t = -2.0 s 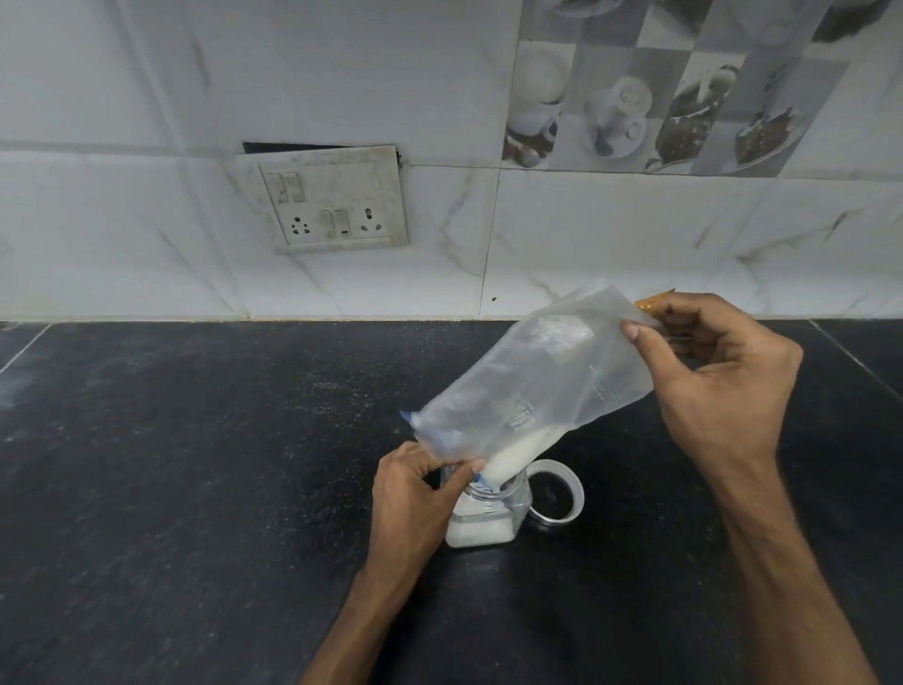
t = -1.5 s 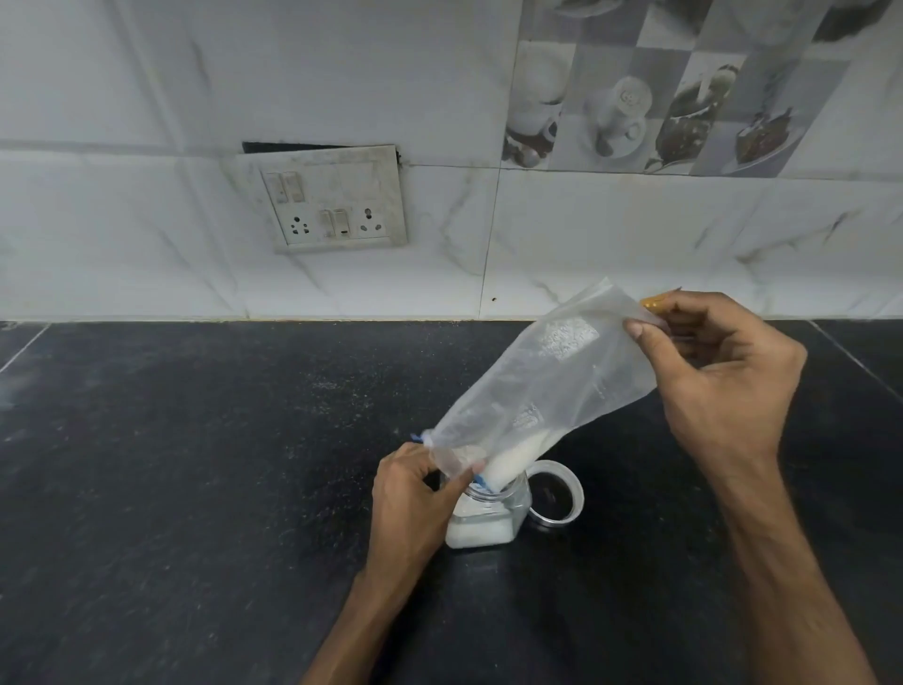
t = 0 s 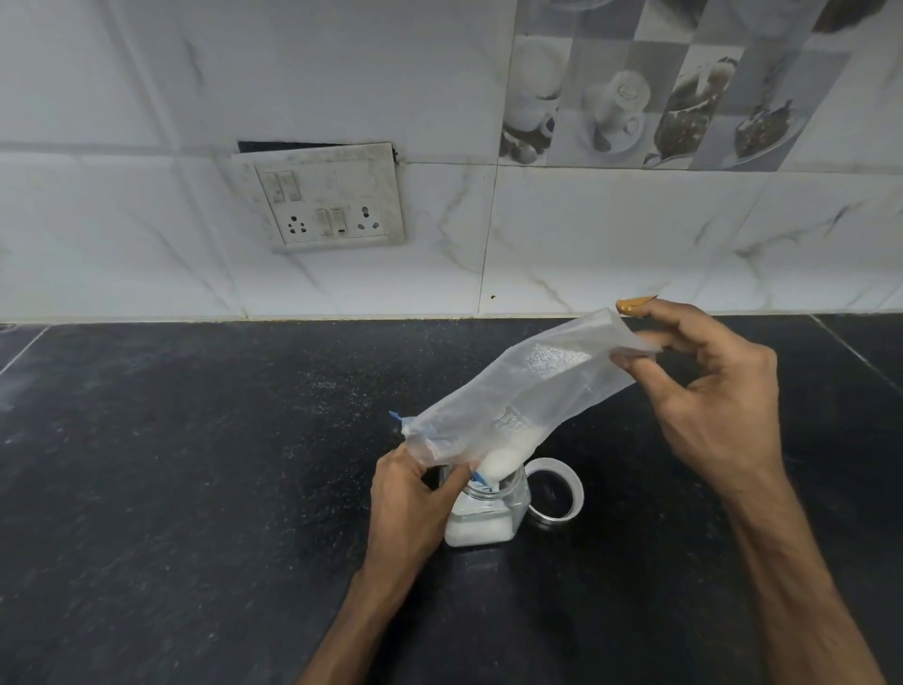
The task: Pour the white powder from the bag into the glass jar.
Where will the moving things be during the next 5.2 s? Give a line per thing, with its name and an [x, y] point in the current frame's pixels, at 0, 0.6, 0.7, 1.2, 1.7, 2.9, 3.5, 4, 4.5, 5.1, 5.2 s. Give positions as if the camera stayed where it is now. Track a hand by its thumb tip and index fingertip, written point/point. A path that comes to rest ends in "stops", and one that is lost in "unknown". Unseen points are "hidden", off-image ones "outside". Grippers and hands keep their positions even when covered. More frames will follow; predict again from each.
clear plastic zip bag: [528, 394] [526, 385] [522, 380] [517, 378] [515, 383] [509, 384] [495, 375] stops
right hand: [615, 353]/[624, 300] [628, 344]/[618, 317] [622, 349]/[623, 311] [611, 370]/[623, 339] [606, 366]/[624, 331] [602, 372]/[617, 339] [598, 383]/[618, 314] [591, 378]/[617, 331] [592, 372]/[639, 342] [597, 370]/[634, 356] [592, 379]/[628, 344]

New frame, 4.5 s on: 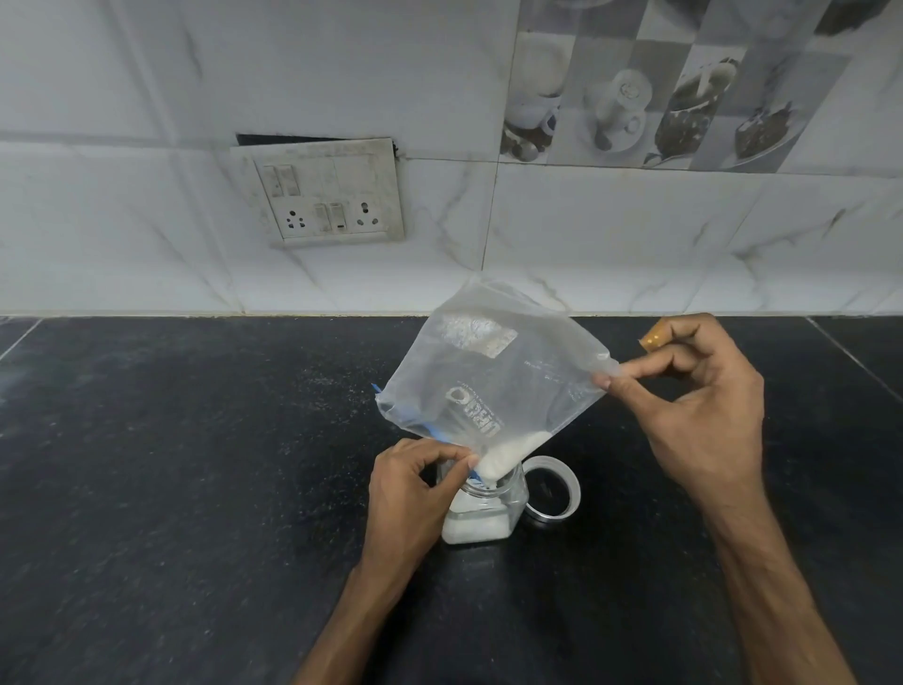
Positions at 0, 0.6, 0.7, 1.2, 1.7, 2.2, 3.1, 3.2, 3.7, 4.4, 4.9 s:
clear plastic zip bag: [494, 376] [499, 367] [497, 371] [514, 379] [518, 376] [522, 373] [516, 374] [522, 371] [516, 373] stops
right hand: [592, 370]/[640, 341] [598, 368]/[634, 355] [592, 378]/[629, 343] [597, 370]/[603, 339] [610, 362]/[625, 330] [611, 358]/[628, 330] [610, 362]/[626, 332] [612, 358]/[630, 329] [608, 358]/[625, 329] stops

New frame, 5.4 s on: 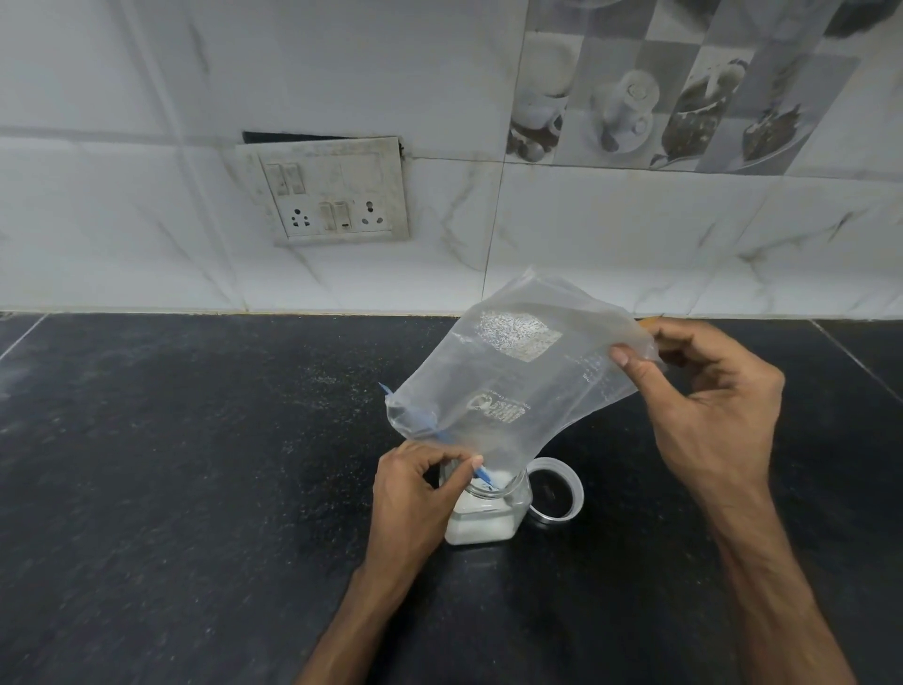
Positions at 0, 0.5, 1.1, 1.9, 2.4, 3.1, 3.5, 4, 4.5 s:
clear plastic zip bag: [518, 369] [511, 368] [511, 371] [471, 396] [467, 387] [493, 395] [508, 374] [538, 343] [550, 364]
left hand: [480, 460]/[478, 460] [475, 460]/[483, 450] [476, 455]/[478, 464] [486, 478]/[474, 460] [487, 482]/[480, 458] [487, 479]/[488, 452] [486, 479]/[489, 466] [482, 479]/[499, 463] [488, 478]/[489, 464]
right hand: [612, 351]/[630, 322] [608, 352]/[625, 327] [612, 358]/[625, 335] [574, 360]/[573, 337] [573, 358]/[573, 344] [585, 389]/[585, 367] [606, 381]/[609, 355] [647, 356]/[662, 329] [651, 371]/[664, 344]

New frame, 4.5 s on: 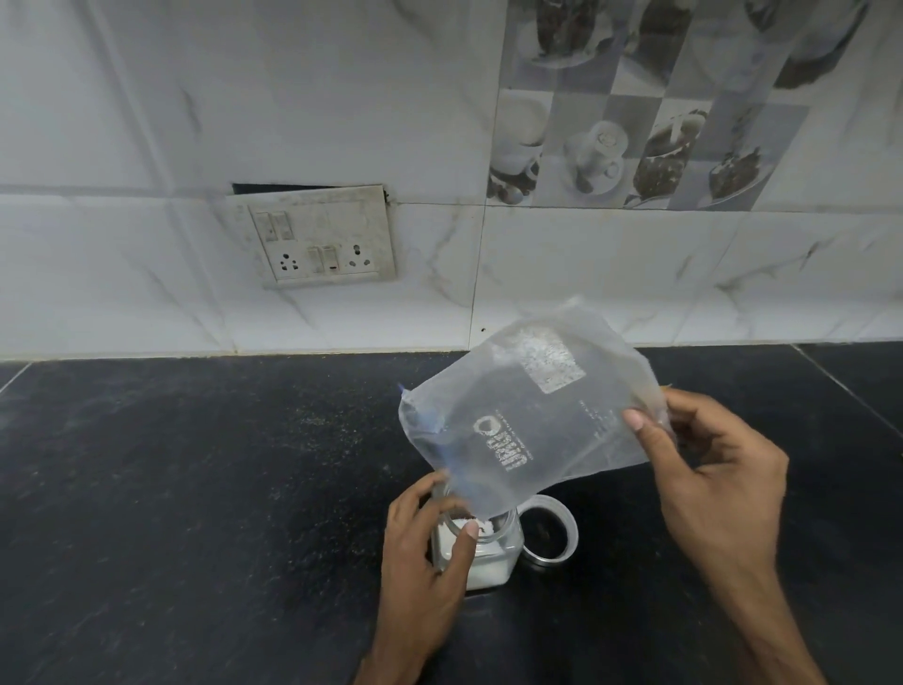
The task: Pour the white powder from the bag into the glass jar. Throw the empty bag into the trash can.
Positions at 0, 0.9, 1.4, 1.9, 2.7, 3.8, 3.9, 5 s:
clear plastic zip bag: [533, 407] [447, 375] [467, 395] [472, 390] [464, 442] outside outside hidden
left hand: [477, 523]/[478, 509] [426, 416]/[434, 402] [385, 380]/[348, 335] [392, 391]/[396, 366] [449, 442]/[440, 404] outside outside unknown
right hand: [631, 412]/[642, 385] [598, 436]/[593, 405] [529, 398]/[561, 358] [531, 422]/[535, 366] [496, 430]/[493, 407] outside outside outside

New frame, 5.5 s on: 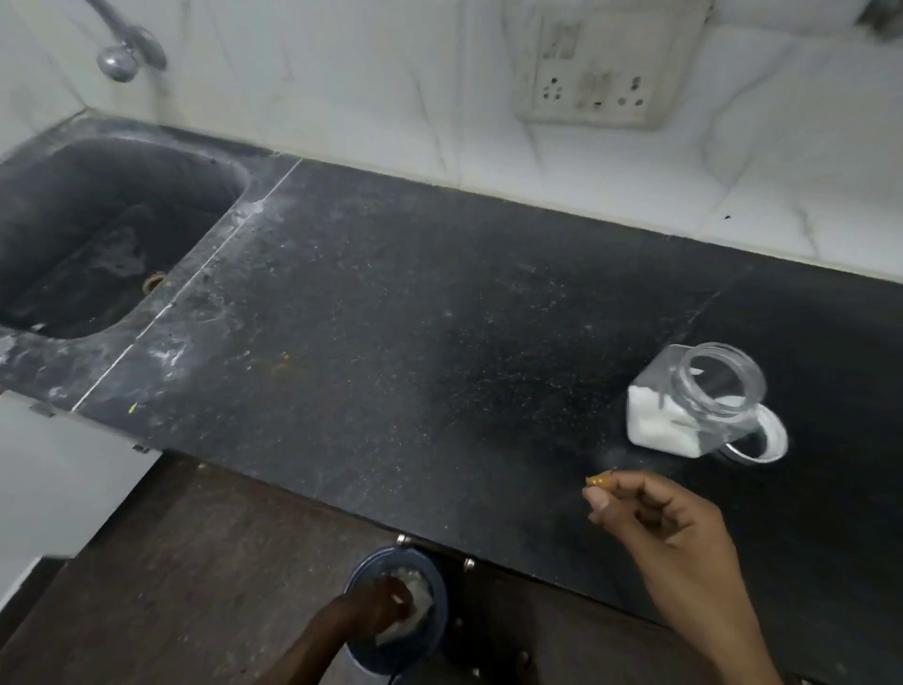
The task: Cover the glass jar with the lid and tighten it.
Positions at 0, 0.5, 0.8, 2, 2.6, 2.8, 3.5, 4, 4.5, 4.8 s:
round metal-rimmed jar lid: [753, 435] [753, 435] [753, 435] [848, 341] [770, 367] [762, 368] [758, 370] [747, 373] stops
left hand: [401, 607]/[404, 612] [665, 510]/[660, 493] [747, 365]/[745, 333] [796, 410]/[737, 304] [775, 410]/[713, 311] [770, 413]/[705, 308] [763, 419]/[697, 297] [755, 430]/[698, 309] [741, 402]/[698, 309] [753, 420]/[706, 310]
right hand: [592, 500]/[588, 482] [678, 420]/[683, 417] [776, 368]/[789, 361] [767, 350]/[834, 307] [699, 387]/[750, 335] [698, 385]/[743, 338] [694, 387]/[741, 340] [689, 390]/[733, 354] [693, 372]/[738, 323] [696, 397]/[778, 324]

